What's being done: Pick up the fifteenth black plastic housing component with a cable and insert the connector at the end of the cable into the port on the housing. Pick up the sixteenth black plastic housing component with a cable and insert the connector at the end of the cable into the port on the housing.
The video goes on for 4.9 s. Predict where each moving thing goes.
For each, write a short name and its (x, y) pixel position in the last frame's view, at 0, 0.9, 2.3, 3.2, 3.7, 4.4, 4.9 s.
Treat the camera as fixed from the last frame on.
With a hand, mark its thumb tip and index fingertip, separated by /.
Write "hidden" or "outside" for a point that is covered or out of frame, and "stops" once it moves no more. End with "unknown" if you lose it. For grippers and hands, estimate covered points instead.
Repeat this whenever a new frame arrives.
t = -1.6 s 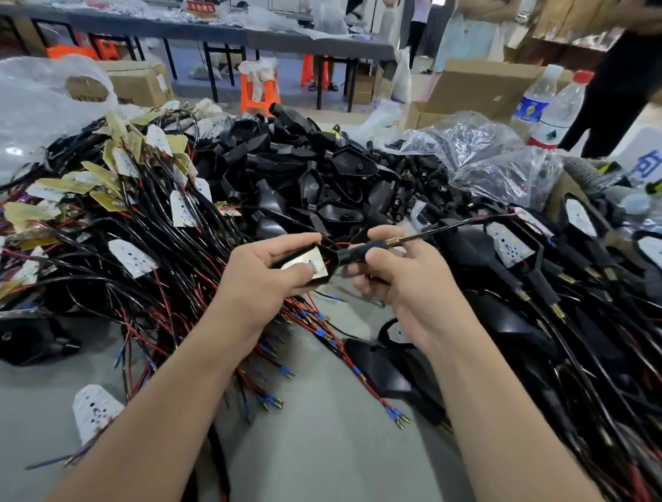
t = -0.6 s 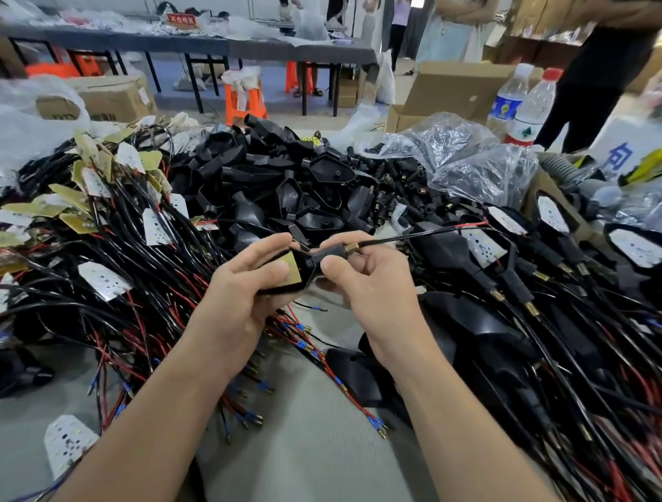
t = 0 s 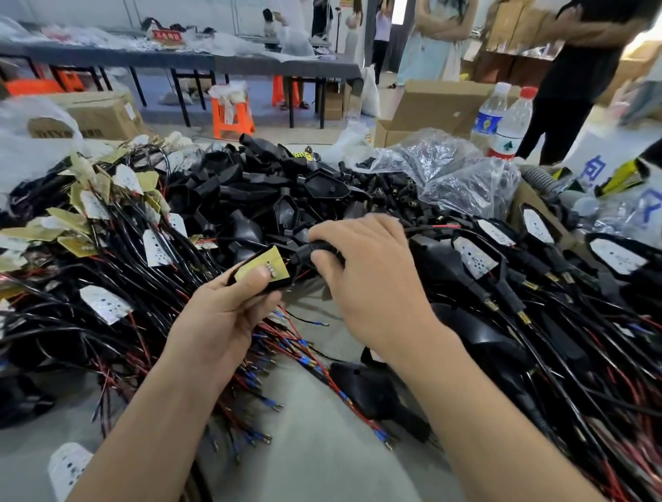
black housing with yellow board and cable: (265, 269) (505, 238) (520, 243) stops
black cable with white LED board: hidden hidden hidden (337, 242) (351, 243) (359, 226) (349, 232)
left hand: (264, 271)/(275, 265) (498, 223)/(497, 194) (223, 254)/(200, 227) (299, 262)/(302, 282) (247, 257)/(272, 256) (278, 272)/(301, 267) (282, 263)/(309, 271)
right hand: (317, 249)/(312, 240) (555, 264)/(553, 267) (251, 233)/(252, 239) (315, 258)/(311, 258) (336, 278)/(331, 262) (336, 253)/(336, 248) (302, 276)/(300, 276)

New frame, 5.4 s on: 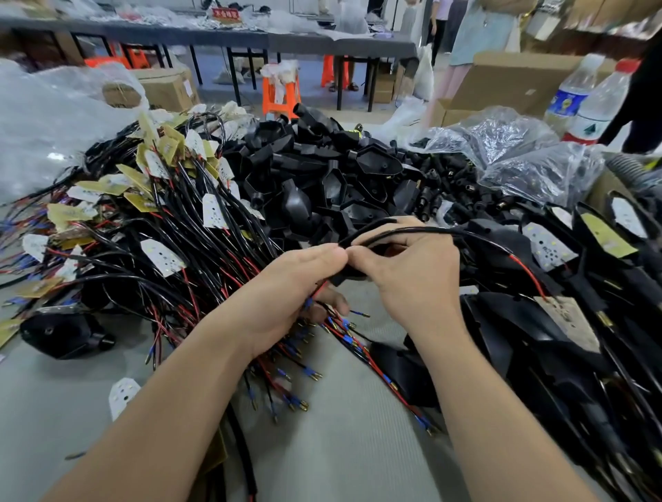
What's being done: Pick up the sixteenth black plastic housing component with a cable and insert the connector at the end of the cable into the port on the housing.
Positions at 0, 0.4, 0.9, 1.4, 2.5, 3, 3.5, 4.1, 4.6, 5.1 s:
black plastic housing shell: (354, 269) (369, 225) (412, 208) (395, 234) (383, 261) (377, 275) (357, 259) (343, 250) (471, 195) (413, 240)
black cable with white LED board: (424, 230) (421, 217) (312, 165) (327, 190) (392, 400) (382, 408) (375, 401) (381, 403) (401, 298) (332, 226)
left hand: (346, 252)/(368, 259) (290, 244)/(300, 232) (227, 232)/(251, 216) (297, 244)/(284, 173) (360, 263)/(376, 270) (372, 272)/(379, 266) (364, 275)/(374, 245) (346, 276)/(371, 244) (388, 328)/(399, 287) (304, 214)/(310, 221)
right hand: (347, 249)/(352, 249) (387, 222)/(385, 222) (433, 210)/(429, 217) (409, 225)/(406, 241) (370, 257)/(367, 221) (363, 250)/(359, 240) (371, 257)/(375, 248) (345, 258)/(349, 234) (469, 205)/(471, 203) (409, 252)/(417, 236)

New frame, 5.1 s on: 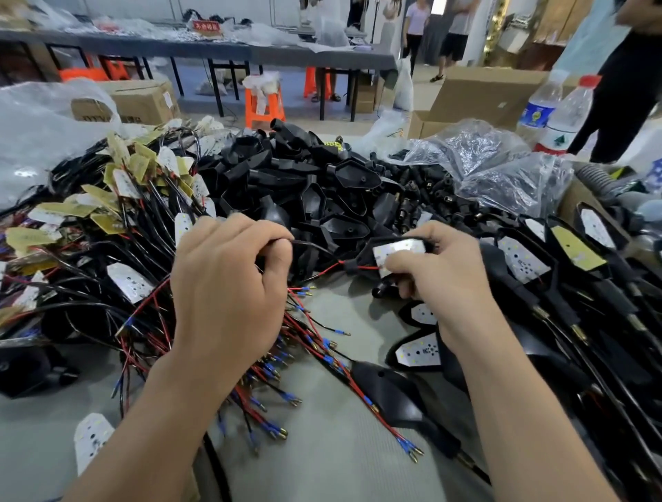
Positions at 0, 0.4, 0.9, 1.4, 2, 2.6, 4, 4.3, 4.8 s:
black plastic housing shell: (391, 257) (351, 362) (337, 425) (348, 472) (358, 486) (364, 495) stops
black cable with white LED board: (308, 245) (312, 289) (320, 269) (301, 313) (300, 343) (302, 357) (296, 375) (295, 380) (293, 398)
left hand: (277, 235)/(284, 241) (302, 291)/(292, 310) (281, 234)/(285, 265) (293, 260)/(292, 263) (283, 237)/(293, 233) (294, 254)/(295, 258) (293, 270)/(307, 260) (295, 270)/(309, 260) (297, 278)/(310, 269)
right hand: (387, 269)/(395, 253) (329, 312)/(316, 274) (309, 315)/(294, 326) (292, 329)/(311, 343) (302, 319)/(306, 322) (404, 209)/(406, 215) (380, 249)/(363, 248) (370, 245)/(362, 240) (361, 266)/(357, 244)

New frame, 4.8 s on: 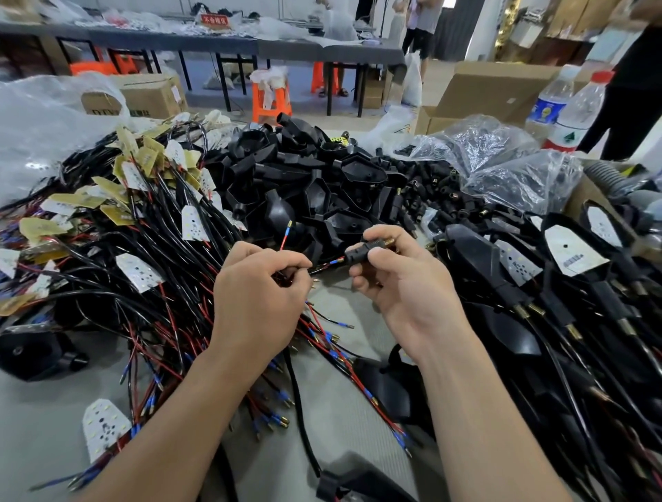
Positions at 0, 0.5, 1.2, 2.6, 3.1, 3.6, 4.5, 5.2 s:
black cable with white LED board: (295, 388) (294, 391) (315, 383) (298, 392) (361, 378) (363, 387) (342, 382) (330, 380)
black connector stem with brass thread: (362, 250) (351, 258) (355, 251) (334, 286) (359, 266) (347, 268) (343, 269) (348, 266)
left hand: (301, 271)/(313, 263) (322, 274)/(329, 255) (324, 285)/(321, 275) (324, 278)/(329, 255) (312, 287)/(321, 299) (306, 293)/(316, 302) (320, 279)/(324, 268) (321, 281)/(327, 272)
right hand: (364, 260)/(360, 238) (354, 266)/(350, 246) (356, 253)/(354, 239) (352, 262)/(330, 273) (386, 248)/(364, 249) (368, 248)/(346, 251) (366, 249)/(345, 254) (368, 248)/(364, 251)

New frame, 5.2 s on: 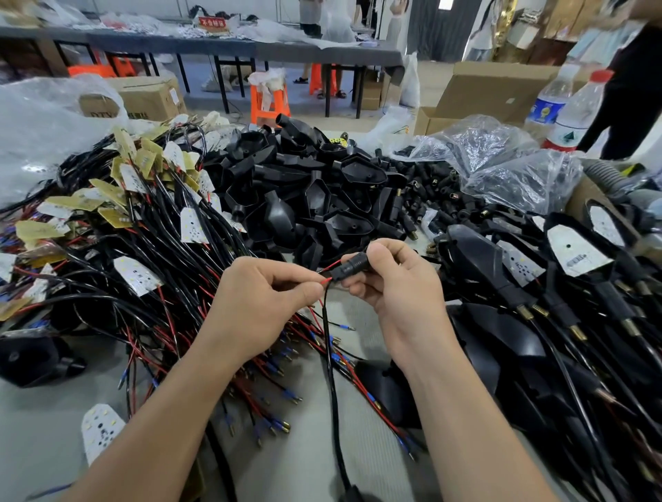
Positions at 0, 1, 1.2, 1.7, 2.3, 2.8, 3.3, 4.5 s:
black plastic housing shell: (354, 496) (375, 494) (380, 492) (380, 492) (370, 484) (366, 483) (364, 486) (295, 344)
black cable with white LED board: (332, 383) (307, 389) (316, 395) (314, 387) (309, 377) (298, 377) (299, 384) (342, 209)
black connector stem with brass thread: (350, 267) (346, 272) (351, 273) (343, 268) (349, 263) (338, 273) (342, 275) (319, 265)
left hand: (322, 283)/(329, 274) (321, 285)/(325, 294) (328, 292)/(312, 321) (314, 278)/(319, 296) (318, 268)/(322, 267) (313, 277)/(323, 269) (333, 273)/(341, 289) (317, 273)/(349, 273)
right hand: (369, 249)/(365, 252) (366, 252)/(356, 257) (370, 257)/(359, 261) (361, 250)/(354, 258) (370, 244)/(368, 257) (355, 255)/(351, 262) (370, 227)/(357, 252) (374, 164)/(367, 178)

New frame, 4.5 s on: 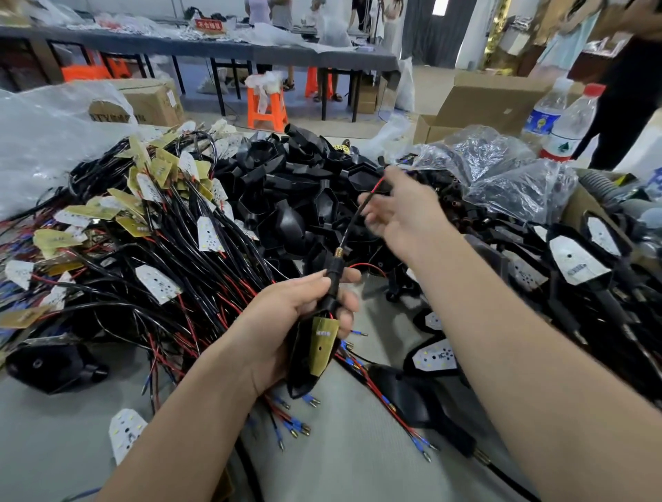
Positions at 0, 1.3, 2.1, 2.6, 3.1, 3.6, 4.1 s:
black plastic housing shell: (312, 350) (336, 316) (324, 313) (329, 315) (327, 286) (318, 236) outside
black cable with white LED board: (354, 219) (446, 237) (435, 254) (431, 252) (448, 220) (503, 99) outside
black connector stem with brass thread: (334, 274) (376, 273) (351, 290) (355, 290) (366, 260) (365, 183) outside
left hand: (332, 281)/(363, 282) (339, 289)/(345, 291) (321, 301)/(333, 281) (325, 306)/(336, 285) (325, 303)/(351, 268) (318, 223)/(337, 239) (591, 206)/(591, 188)
right hand: (382, 175)/(376, 189) (376, 249)/(390, 252) (353, 275)/(363, 280) (346, 261)/(363, 291) (353, 228)/(365, 260) (439, 126)/(474, 181) outside

